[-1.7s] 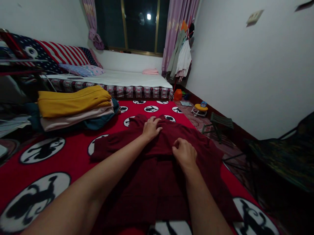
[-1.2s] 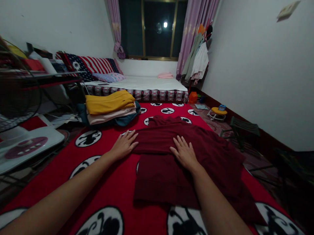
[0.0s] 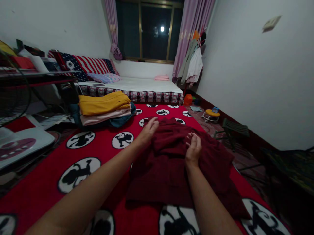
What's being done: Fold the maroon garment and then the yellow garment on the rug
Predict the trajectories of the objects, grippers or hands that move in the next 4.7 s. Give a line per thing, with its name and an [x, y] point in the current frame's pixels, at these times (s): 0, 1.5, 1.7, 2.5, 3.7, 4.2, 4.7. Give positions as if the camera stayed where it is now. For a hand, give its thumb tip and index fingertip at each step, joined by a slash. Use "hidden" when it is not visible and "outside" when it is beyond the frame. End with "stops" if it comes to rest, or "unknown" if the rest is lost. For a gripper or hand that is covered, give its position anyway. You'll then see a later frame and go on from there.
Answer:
maroon sweatshirt: [177, 159] [176, 158] [175, 158] [171, 155] [170, 153] [178, 160] [179, 159]
left hand: [159, 122]/[160, 118] [160, 148]/[160, 142] [160, 148]/[160, 140] [161, 148]/[160, 138] [162, 148]/[154, 135] [163, 148]/[160, 138] [159, 142]/[158, 136]
right hand: [194, 136]/[190, 133] [185, 130]/[184, 125] [174, 130]/[181, 123] unknown

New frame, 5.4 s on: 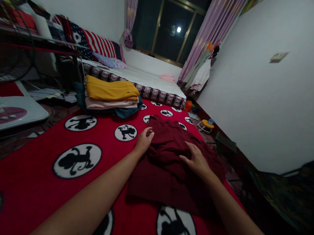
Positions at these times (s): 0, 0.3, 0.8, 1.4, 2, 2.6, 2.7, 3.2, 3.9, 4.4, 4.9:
left hand: [153, 133]/[153, 129] [152, 132]/[153, 129] [153, 134]/[153, 130] [169, 129]/[169, 128] [163, 123]/[164, 123] [161, 118]/[159, 117] [160, 118]/[158, 117] [159, 123]/[158, 115] [162, 141]/[164, 134] [133, 184]/[152, 176] [148, 225]/[152, 230]
right hand: [180, 155]/[184, 142] [183, 157]/[180, 151] [169, 156]/[167, 157] [179, 157]/[175, 156] [181, 156]/[181, 159] [180, 151]/[178, 151] [183, 151]/[181, 152] [184, 150]/[183, 146] [182, 152]/[181, 149] [185, 173]/[179, 159] [180, 208]/[172, 209]

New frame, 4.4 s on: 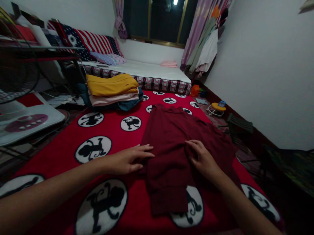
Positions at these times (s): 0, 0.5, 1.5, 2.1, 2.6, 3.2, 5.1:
maroon sweatshirt: [177, 145] [178, 147] [180, 143] [182, 144] [182, 144] [183, 147] [169, 139]
left hand: [141, 165]/[157, 158] [155, 194]/[159, 198] [152, 146]/[157, 137] [167, 143]/[169, 134] [166, 144]/[168, 134] [167, 144]/[168, 134] [133, 113]/[132, 107]
right hand: [191, 154]/[184, 142] [185, 182]/[177, 183] [178, 146]/[177, 140] [167, 145]/[166, 132] [223, 141]/[216, 133] [232, 140]/[234, 141] [189, 152]/[185, 148]

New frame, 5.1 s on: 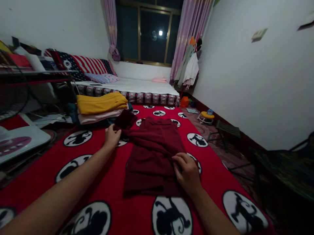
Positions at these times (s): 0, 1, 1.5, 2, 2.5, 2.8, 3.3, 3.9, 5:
maroon sweatshirt: [157, 151] [161, 155] [157, 153] [160, 155] [160, 157] [159, 156] [158, 158] [158, 155] [156, 153]
left hand: [122, 128]/[121, 123] [143, 134]/[148, 136] [138, 130]/[144, 132] [167, 150]/[167, 149] [168, 154]/[169, 152] [167, 153]/[168, 148] [151, 129]/[153, 125] [154, 132]/[157, 127] [158, 179]/[165, 182]
right hand: [176, 163]/[172, 159] [193, 167]/[197, 167] [168, 154]/[167, 157] [173, 127]/[173, 122] [180, 123]/[180, 123] [179, 126]/[180, 125] [170, 127]/[171, 126] [168, 130]/[169, 124] [167, 147]/[165, 144]

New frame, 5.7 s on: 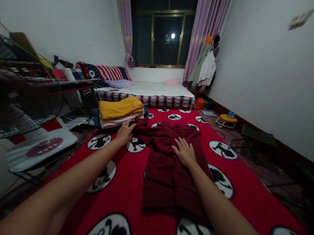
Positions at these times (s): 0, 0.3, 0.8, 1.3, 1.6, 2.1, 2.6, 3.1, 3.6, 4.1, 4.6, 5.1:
maroon sweatshirt: [172, 161] [171, 162] [177, 168] [179, 165] [177, 164] [180, 167] [177, 167] [177, 168] [179, 166] stops
left hand: [132, 133]/[137, 126] [138, 126]/[139, 126] [188, 144]/[187, 142] [188, 192]/[185, 177] [187, 185]/[194, 179] [178, 161]/[182, 160] [163, 145]/[164, 140] [154, 143]/[159, 142] [169, 159]/[171, 148] [162, 219]/[170, 224] [165, 151]/[160, 146] [167, 166]/[169, 166]
right hand: [173, 146]/[174, 139] [172, 146]/[175, 139] [211, 139]/[196, 140] [183, 142]/[184, 143] [182, 139]/[184, 139] [187, 134]/[190, 134] [191, 129]/[190, 130] [191, 132]/[192, 129] [186, 148]/[181, 141] [207, 219]/[191, 216] [196, 159]/[196, 154] [197, 171]/[193, 168]

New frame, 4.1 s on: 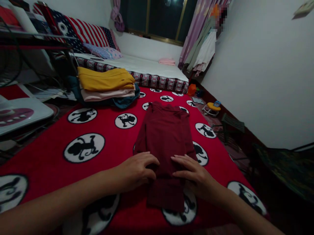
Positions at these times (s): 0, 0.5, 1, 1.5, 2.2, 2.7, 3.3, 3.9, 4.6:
left hand: [149, 180]/[156, 183] [156, 127]/[151, 124] [157, 140]/[159, 141] [170, 139]/[173, 130] stops
right hand: [186, 179]/[174, 177] [184, 136]/[184, 132] [183, 145]/[179, 143] [171, 137]/[170, 128] [179, 116]/[177, 113] [183, 111]/[180, 111] [168, 106]/[164, 106] [156, 105]/[158, 107] [154, 102]/[153, 103]

